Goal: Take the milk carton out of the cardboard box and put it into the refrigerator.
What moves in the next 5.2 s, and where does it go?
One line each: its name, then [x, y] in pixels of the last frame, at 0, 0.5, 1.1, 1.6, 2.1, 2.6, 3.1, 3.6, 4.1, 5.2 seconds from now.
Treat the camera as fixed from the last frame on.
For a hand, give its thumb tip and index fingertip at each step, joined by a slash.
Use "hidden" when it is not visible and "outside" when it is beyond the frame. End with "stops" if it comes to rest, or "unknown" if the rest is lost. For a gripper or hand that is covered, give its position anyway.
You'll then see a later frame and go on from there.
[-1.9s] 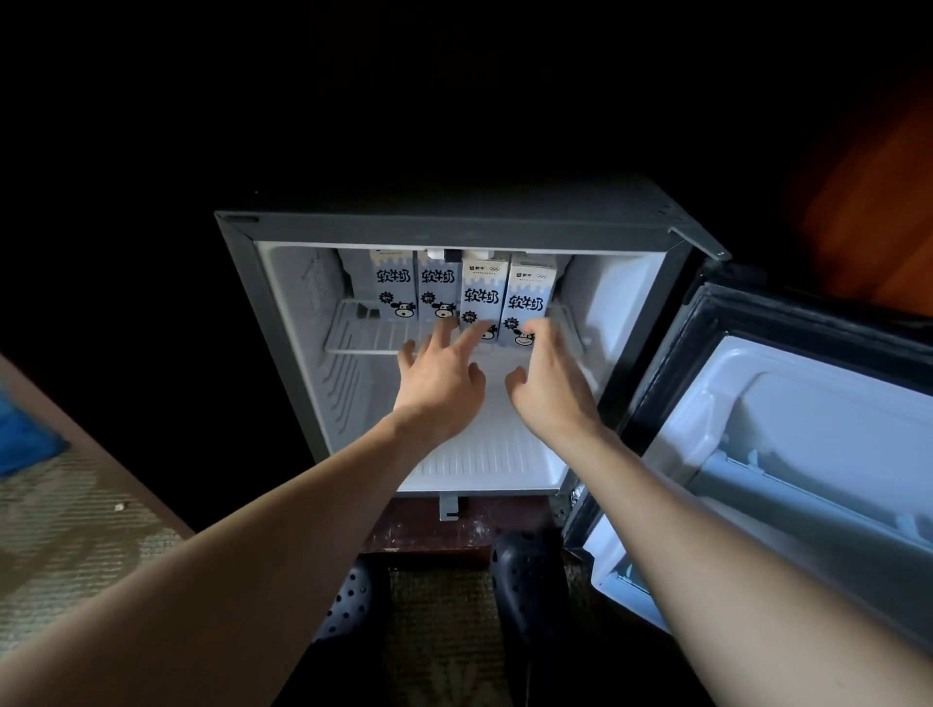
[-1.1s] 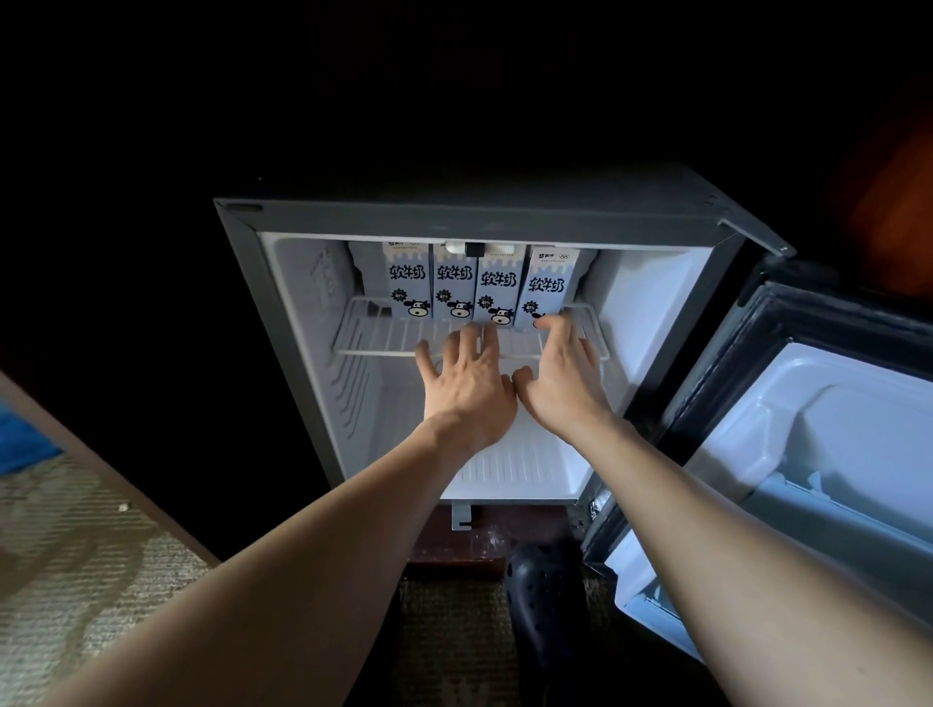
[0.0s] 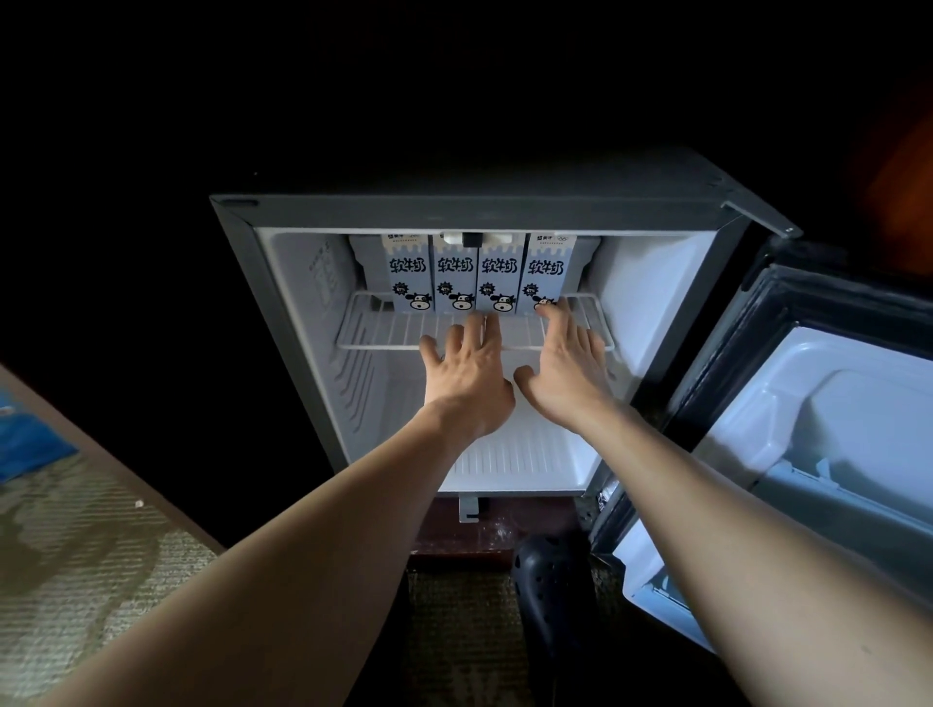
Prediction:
small blue milk carton: hidden hidden outside outside outside outside outside outside outside [233, 698]
left hand: [502, 378]/[490, 310] [411, 456]/[430, 361] outside outside outside outside outside outside outside outside
right hand: [522, 372]/[540, 310] [489, 432]/[497, 348] outside outside outside outside outside outside outside outside/[205, 646]

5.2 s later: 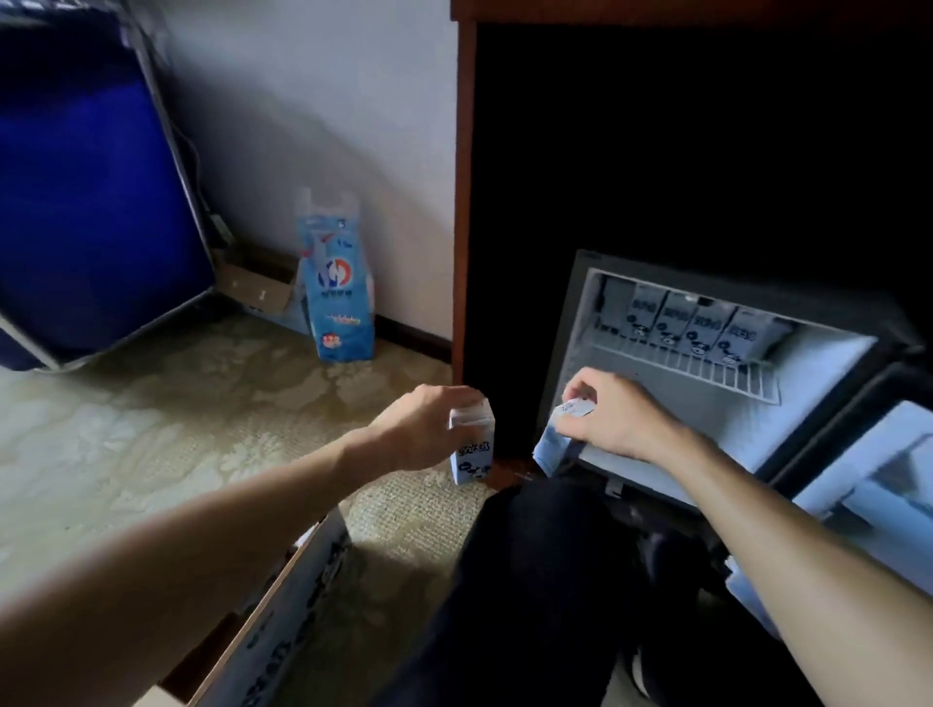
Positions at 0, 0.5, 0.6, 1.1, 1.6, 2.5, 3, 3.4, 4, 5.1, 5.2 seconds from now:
small blue milk carton: [471, 443] [591, 443] [601, 440] [622, 424] [615, 398] [607, 391] stops
small blue milk carton: [558, 439] [639, 455] [645, 452] [652, 430] [637, 403] [629, 401] stops
left hand: [488, 427]/[483, 400] [602, 439]/[600, 414] [610, 435]/[611, 411] [624, 422]/[631, 403] [596, 399]/[617, 383] [600, 399]/[598, 391] [601, 402]/[592, 400] [600, 398]/[589, 395] [600, 398]/[590, 394] [593, 428]/[590, 397] [577, 423]/[576, 389]
right hand: [561, 420]/[569, 408] [644, 439]/[652, 430] [649, 437]/[657, 428] [647, 421]/[659, 410] [630, 394]/[643, 387] [629, 405]/[629, 403] [632, 411]/[637, 417] [632, 405]/[635, 411] [625, 413]/[631, 414] [623, 425]/[626, 411] [618, 417]/[619, 397]

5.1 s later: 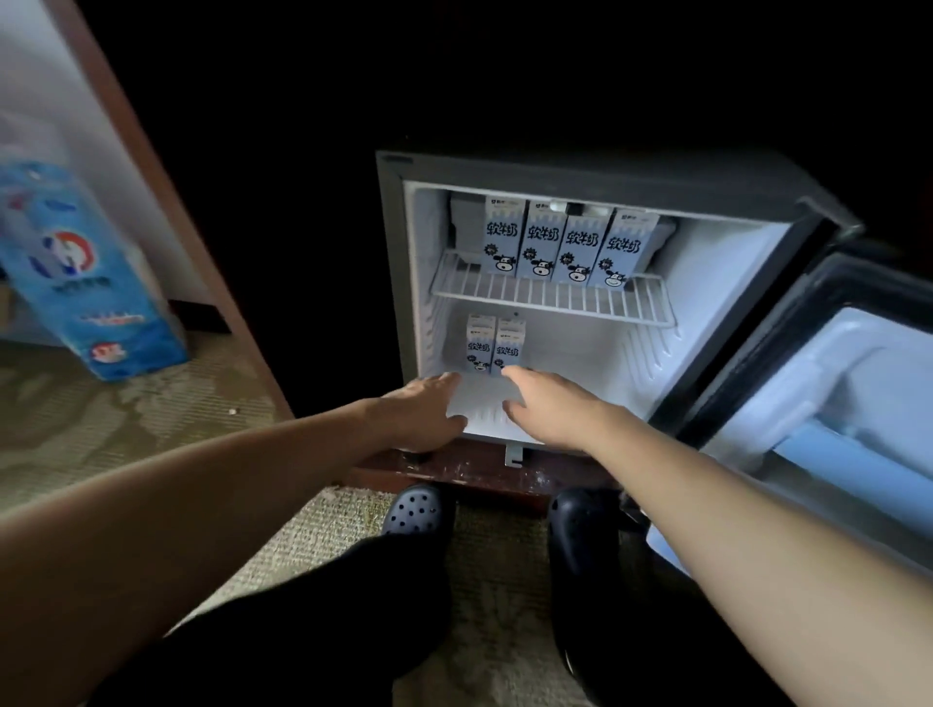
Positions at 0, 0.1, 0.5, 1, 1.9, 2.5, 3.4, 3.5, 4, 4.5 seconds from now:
small blue milk carton: hidden hidden outside outside outside outside outside outside outside [227, 525]
small blue milk carton: hidden hidden outside outside outside outside outside outside outside [366, 452]
left hand: [468, 414]/[460, 369] [442, 419]/[436, 367] [133, 477]/[154, 392] outside outside outside outside outside outside [248, 500]/[226, 469]
right hand: [506, 401]/[508, 377] [495, 398]/[493, 366] [214, 414]/[227, 343] outside outside outside outside outside outside [356, 437]/[356, 422]

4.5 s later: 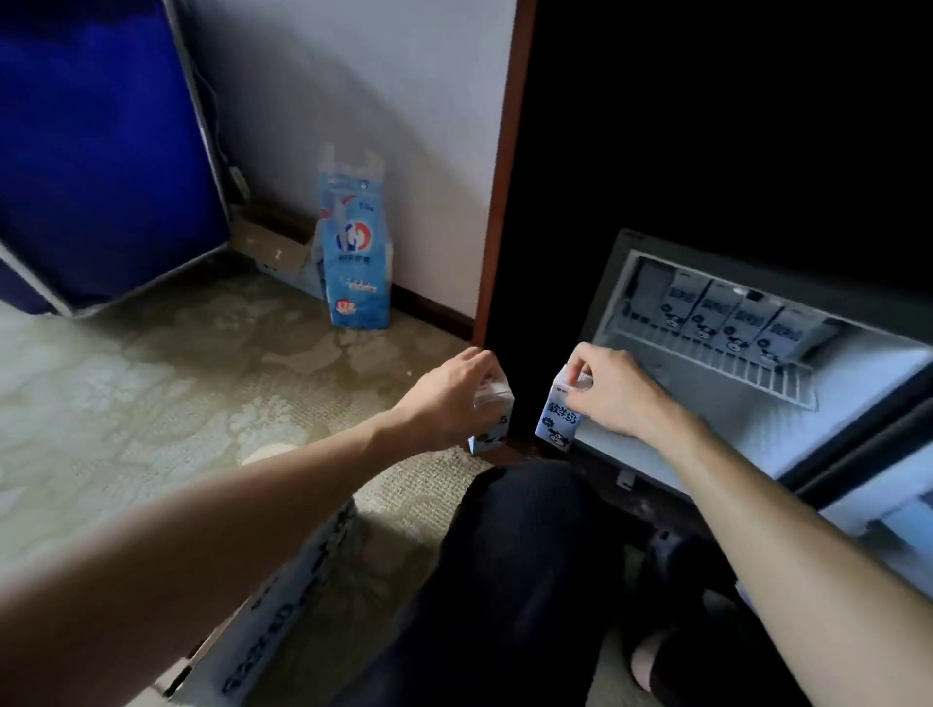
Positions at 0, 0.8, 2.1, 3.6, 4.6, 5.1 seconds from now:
small blue milk carton: [491, 415] [637, 413] [643, 404] [699, 411] stops
small blue milk carton: [561, 410] [685, 433] [669, 398] [676, 394] stops
left hand: [506, 406]/[499, 385] [647, 401]/[648, 386] [637, 396]/[651, 385] [645, 424]/[630, 420] [634, 447]/[642, 436] [641, 446]/[655, 428]
right hand: [566, 395]/[573, 385] [692, 429]/[696, 418] [691, 405]/[678, 394] [715, 419]/[707, 393] [702, 416]/[711, 384] [690, 444]/[686, 408]

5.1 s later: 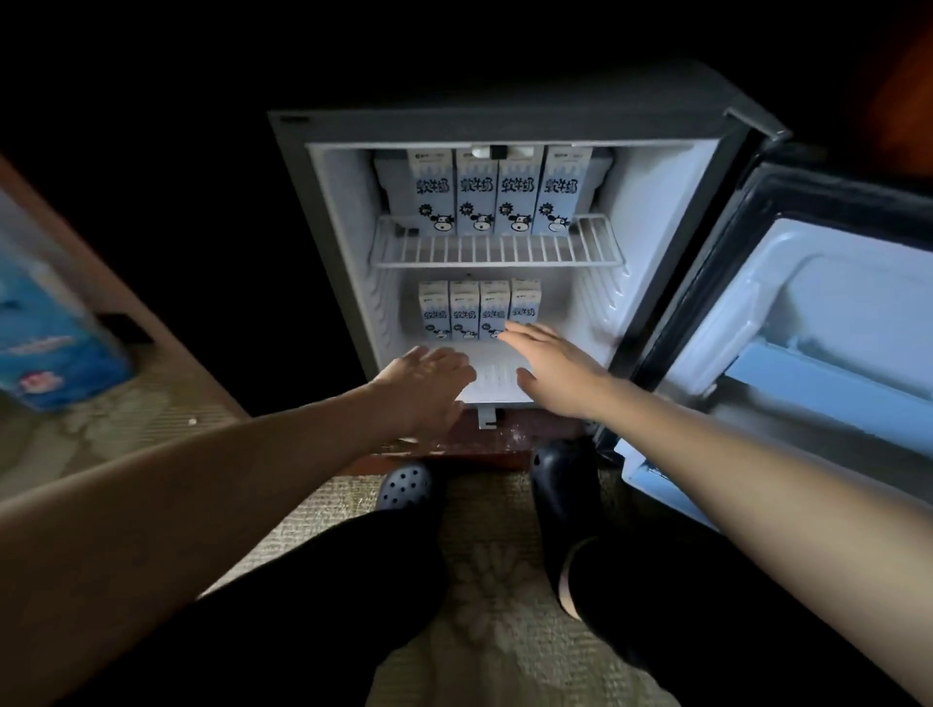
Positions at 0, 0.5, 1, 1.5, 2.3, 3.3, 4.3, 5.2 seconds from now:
small blue milk carton: hidden outside outside outside outside outside [101, 466] [498, 358]
left hand: [468, 402]/[478, 367] [275, 440]/[301, 371] outside outside outside outside [80, 542]/[46, 511] [498, 365]/[478, 350]
right hand: [520, 367]/[501, 326] [379, 393]/[344, 321] outside outside outside outside [38, 490]/[19, 428] [502, 343]/[496, 324]

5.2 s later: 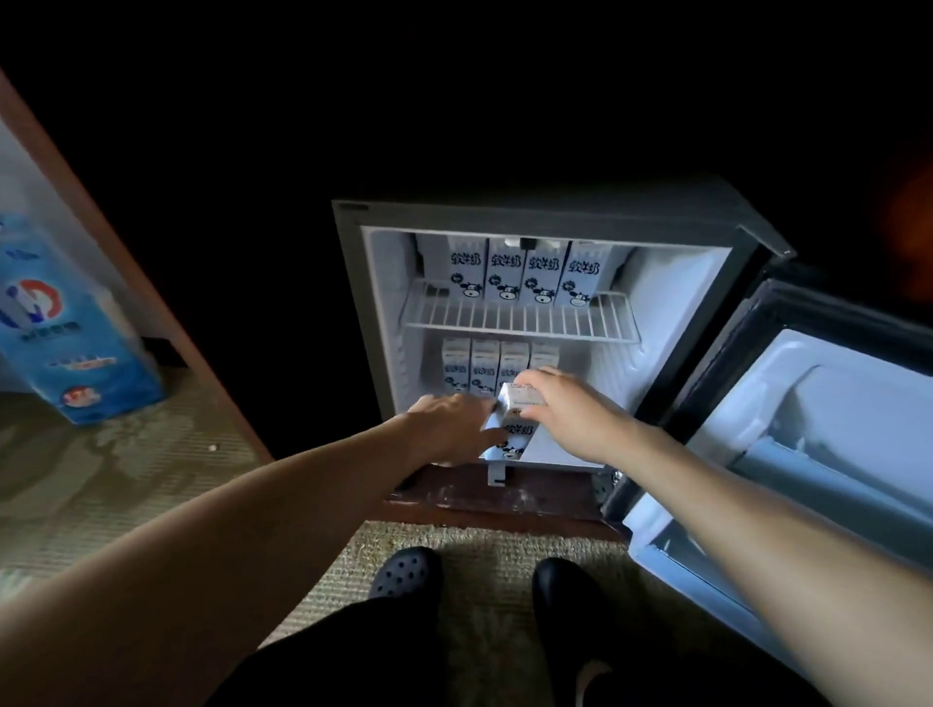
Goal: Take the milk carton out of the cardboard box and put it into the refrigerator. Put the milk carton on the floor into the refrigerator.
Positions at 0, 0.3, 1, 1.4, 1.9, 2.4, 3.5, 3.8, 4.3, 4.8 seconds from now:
small blue milk carton: [515, 420] [544, 404] [562, 388] [563, 383] [560, 373] [559, 373] [619, 403] [619, 403] hidden hidden
left hand: [514, 428]/[495, 409] [536, 404]/[523, 397] [537, 416]/[546, 381] [533, 413]/[540, 378] [509, 417]/[525, 391] [498, 432]/[516, 407] outside outside outside outside
right hand: [520, 406]/[515, 387] [556, 396]/[544, 373] [580, 388]/[575, 360] [581, 379]/[577, 357] [581, 362]/[574, 338] [571, 384]/[571, 341] outside outside outside outside

